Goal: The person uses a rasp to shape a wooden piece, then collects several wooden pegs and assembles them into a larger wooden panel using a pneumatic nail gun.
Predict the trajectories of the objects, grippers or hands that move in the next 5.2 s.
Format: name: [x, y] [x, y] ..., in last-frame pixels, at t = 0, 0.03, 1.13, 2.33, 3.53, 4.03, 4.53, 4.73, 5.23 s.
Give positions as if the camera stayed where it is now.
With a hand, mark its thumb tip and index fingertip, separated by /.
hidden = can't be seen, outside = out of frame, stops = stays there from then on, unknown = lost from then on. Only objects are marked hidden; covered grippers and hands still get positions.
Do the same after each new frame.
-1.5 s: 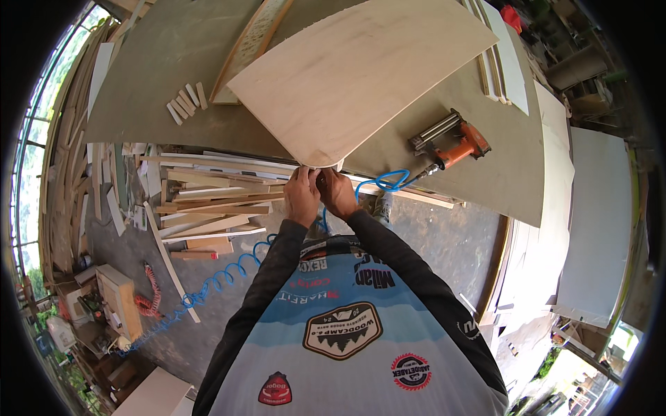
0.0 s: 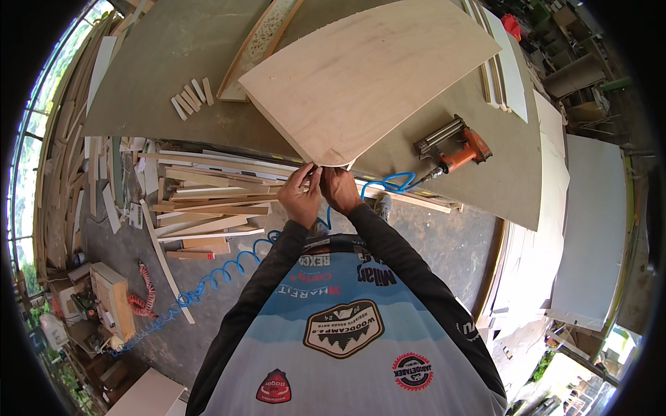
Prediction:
left hand: [316, 171]/[310, 163] [315, 172]/[309, 163] [316, 168]/[319, 149] [316, 157]/[329, 148] [318, 160]/[327, 148] [318, 159]/[326, 148] [316, 160]/[327, 147] [314, 159]/[327, 147] [319, 167]/[329, 148]
right hand: [320, 177]/[323, 164] [320, 177]/[323, 163] [316, 176]/[322, 169] [327, 177]/[334, 171] [325, 176]/[332, 175] stops

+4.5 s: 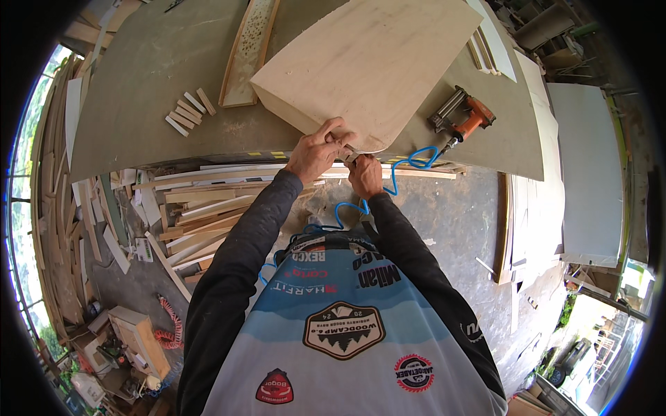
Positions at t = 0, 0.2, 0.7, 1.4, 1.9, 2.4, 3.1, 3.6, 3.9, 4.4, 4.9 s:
left hand: [344, 150]/[355, 135] [341, 150]/[354, 135] [349, 157]/[357, 135] [354, 158]/[359, 133] [357, 157]/[357, 129] [356, 157]/[358, 130] stops

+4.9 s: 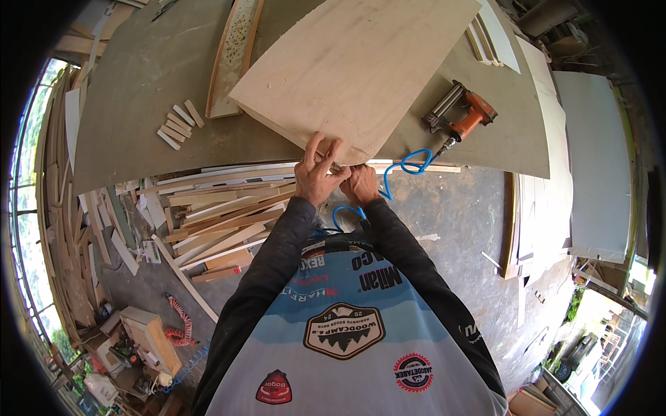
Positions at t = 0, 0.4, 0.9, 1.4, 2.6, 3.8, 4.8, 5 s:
orange pneumatic nail gun: [461, 110] [461, 110] [461, 110] [463, 113] [402, 152] [380, 152] [454, 138] [473, 141]
right hand: [337, 176]/[340, 165] [337, 179]/[340, 167] [454, 140]/[462, 143] [459, 123]/[461, 130] [423, 195]/[415, 168] [407, 189]/[390, 162] [458, 172]/[455, 161] [471, 162]/[470, 158]

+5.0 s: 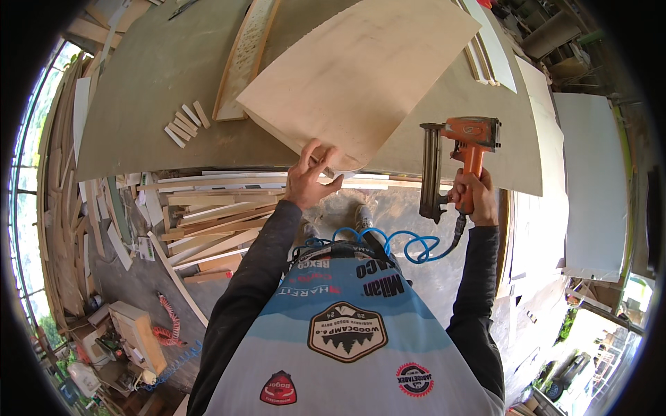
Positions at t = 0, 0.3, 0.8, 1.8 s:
orange pneumatic nail gun: [462, 154] [460, 158] [449, 148] [441, 150]
right hand: [461, 175]/[460, 172] [461, 168]/[459, 166] [451, 155]/[450, 158] [441, 152]/[452, 160]

